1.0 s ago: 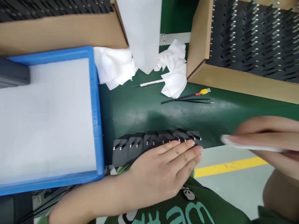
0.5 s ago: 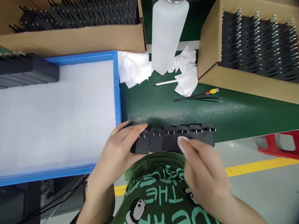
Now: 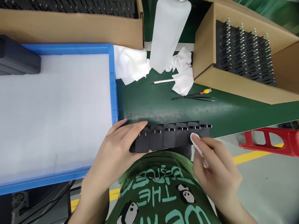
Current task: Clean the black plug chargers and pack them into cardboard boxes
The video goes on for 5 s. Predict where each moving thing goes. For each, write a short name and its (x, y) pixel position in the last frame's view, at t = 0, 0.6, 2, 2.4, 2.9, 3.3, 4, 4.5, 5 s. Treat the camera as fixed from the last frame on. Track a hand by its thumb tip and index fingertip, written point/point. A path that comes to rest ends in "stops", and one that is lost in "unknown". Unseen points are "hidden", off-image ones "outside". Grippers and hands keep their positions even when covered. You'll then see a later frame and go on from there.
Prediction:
three black plug chargers: (144, 139) (149, 139) (154, 137) (162, 134) (157, 135) (157, 135) (157, 135) (161, 136) (161, 136)
folded white wiping cloth: (196, 144) (184, 146) (189, 143) (179, 138) (206, 106) (143, 129) (239, 107) (177, 140) (171, 139)
left hand: (151, 147)/(147, 124) (150, 146)/(148, 122) (163, 151)/(158, 118) (161, 137)/(167, 121) (169, 173)/(172, 152) (173, 153)/(181, 144) (162, 156)/(161, 131) (165, 142)/(168, 124) (160, 141)/(168, 123)
right hand: (200, 149)/(192, 140) (186, 154)/(180, 142) (194, 149)/(185, 138) (189, 152)/(181, 140) (180, 143)/(169, 143) (145, 125)/(138, 137) (232, 103)/(230, 99) (185, 146)/(180, 137) (180, 142)/(172, 136)

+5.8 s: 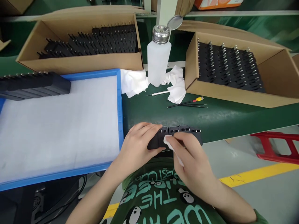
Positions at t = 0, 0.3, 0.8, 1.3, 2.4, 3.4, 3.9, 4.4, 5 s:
three black plug chargers: (156, 138) (155, 138) (152, 137) (155, 137) (156, 137) (82, 143) (74, 154) (13, 194) (93, 169)
three black plug chargers: (187, 134) (184, 136) (186, 139) (186, 139) (179, 133) stops
folded white wiping cloth: (170, 144) (162, 163) (224, 130) (222, 132) (184, 146) hidden hidden (174, 134) (163, 119)
left hand: (160, 142)/(162, 127) (159, 146)/(158, 123) (142, 157)/(127, 125) (162, 148)/(152, 122) (161, 144)/(161, 122) (10, 157)/(90, 128) (13, 167)/(76, 147) outside/(29, 138) (21, 136)/(105, 128)
right hand: (173, 145)/(163, 141) (178, 160)/(163, 158) (217, 123)/(219, 117) (214, 125)/(217, 117) (194, 156)/(179, 154) unknown

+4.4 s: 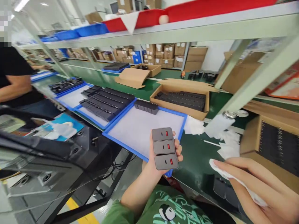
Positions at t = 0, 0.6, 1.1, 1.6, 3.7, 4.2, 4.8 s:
three black plug chargers: (164, 148) (187, 157) (189, 154) (195, 136) hidden outside outside
three black plug chargers: (227, 190) (227, 190) (227, 190) (227, 190) (238, 197) (239, 178) (274, 197)
folded white wiping cloth: (229, 176) (222, 159) (209, 141) (211, 147) stops
left hand: (154, 127)/(173, 134) (178, 134)/(194, 146) (183, 134)/(196, 145) (197, 138)/(199, 135) outside/(248, 178) (255, 164)/(249, 167) (285, 170)/(280, 180)
right hand: (232, 179)/(217, 167) (231, 178)/(217, 164) (224, 148)/(208, 141) (199, 152)/(200, 133) unknown

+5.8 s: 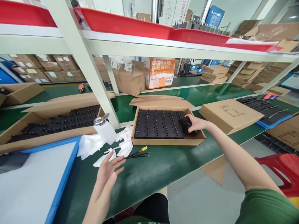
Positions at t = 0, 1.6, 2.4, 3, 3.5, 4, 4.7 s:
row of six black plug chargers: (12, 162) outside outside (106, 198) stops
left hand: (112, 160)/(114, 149) outside outside (104, 216)/(101, 186) outside/(82, 193) outside/(59, 195) outside/(49, 203)
right hand: (188, 130)/(185, 119) (7, 196)/outside outside (109, 217)/(114, 178) (128, 165)/(125, 160) (107, 154)/(111, 152) (126, 150)/(128, 152)

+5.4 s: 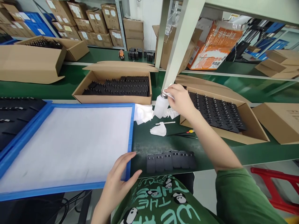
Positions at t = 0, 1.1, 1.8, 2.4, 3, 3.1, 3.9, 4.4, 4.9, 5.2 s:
row of six black plug chargers: (171, 162) (171, 162) (171, 162) (168, 162) (173, 163) (173, 164) (171, 161) (178, 158) (175, 160) (175, 160)
crumpled white wiping cloth: (168, 93) (168, 91) (172, 91) (162, 151) (153, 156) (152, 158) (194, 151) (163, 143) stops
black tweezers: (188, 136) (188, 136) (188, 136) (188, 136) (188, 136) (188, 136) (188, 136) (188, 136) (187, 135) (196, 129)
left hand: (136, 168)/(136, 155) (136, 169)/(138, 159) (137, 172)/(140, 162) (182, 176)/(192, 169) (179, 179)/(190, 169) (179, 179)/(190, 169) (177, 181)/(190, 168) (180, 177)/(178, 161) (170, 168)/(167, 152) (170, 168)/(167, 152)
right hand: (172, 95)/(163, 94) (168, 97)/(163, 94) (178, 97)/(168, 89) (171, 149)/(163, 157) (162, 145)/(154, 155) (156, 151)/(154, 161) (191, 142)/(191, 154) (184, 137)/(176, 128) (189, 135)/(184, 133) (194, 133)/(191, 130)

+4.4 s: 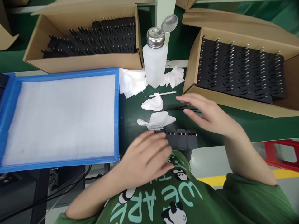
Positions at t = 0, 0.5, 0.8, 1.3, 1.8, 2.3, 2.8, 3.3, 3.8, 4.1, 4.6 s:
black tweezers: (195, 111) (190, 108) (204, 101) (183, 121) (183, 121) (183, 121) (183, 121) (206, 115) (238, 119) (222, 116) hidden
left hand: (172, 160)/(171, 144) (163, 147)/(160, 131) (164, 147)/(160, 131) (164, 147)/(159, 132) (165, 147)/(160, 132) (165, 147)/(160, 133) (165, 148)/(159, 132) (166, 155)/(163, 131) (163, 153)/(163, 128) (156, 140)/(153, 124) (147, 158)/(131, 121)
right hand: (184, 112)/(174, 101) (192, 109)/(186, 106) (199, 106)/(196, 103) (178, 127)/(175, 124) (178, 126)/(175, 124) (177, 126)/(174, 124) (178, 126)/(174, 125) (198, 120)/(199, 115) (233, 120)/(237, 116) (214, 118)/(212, 113) (177, 117)/(171, 113)

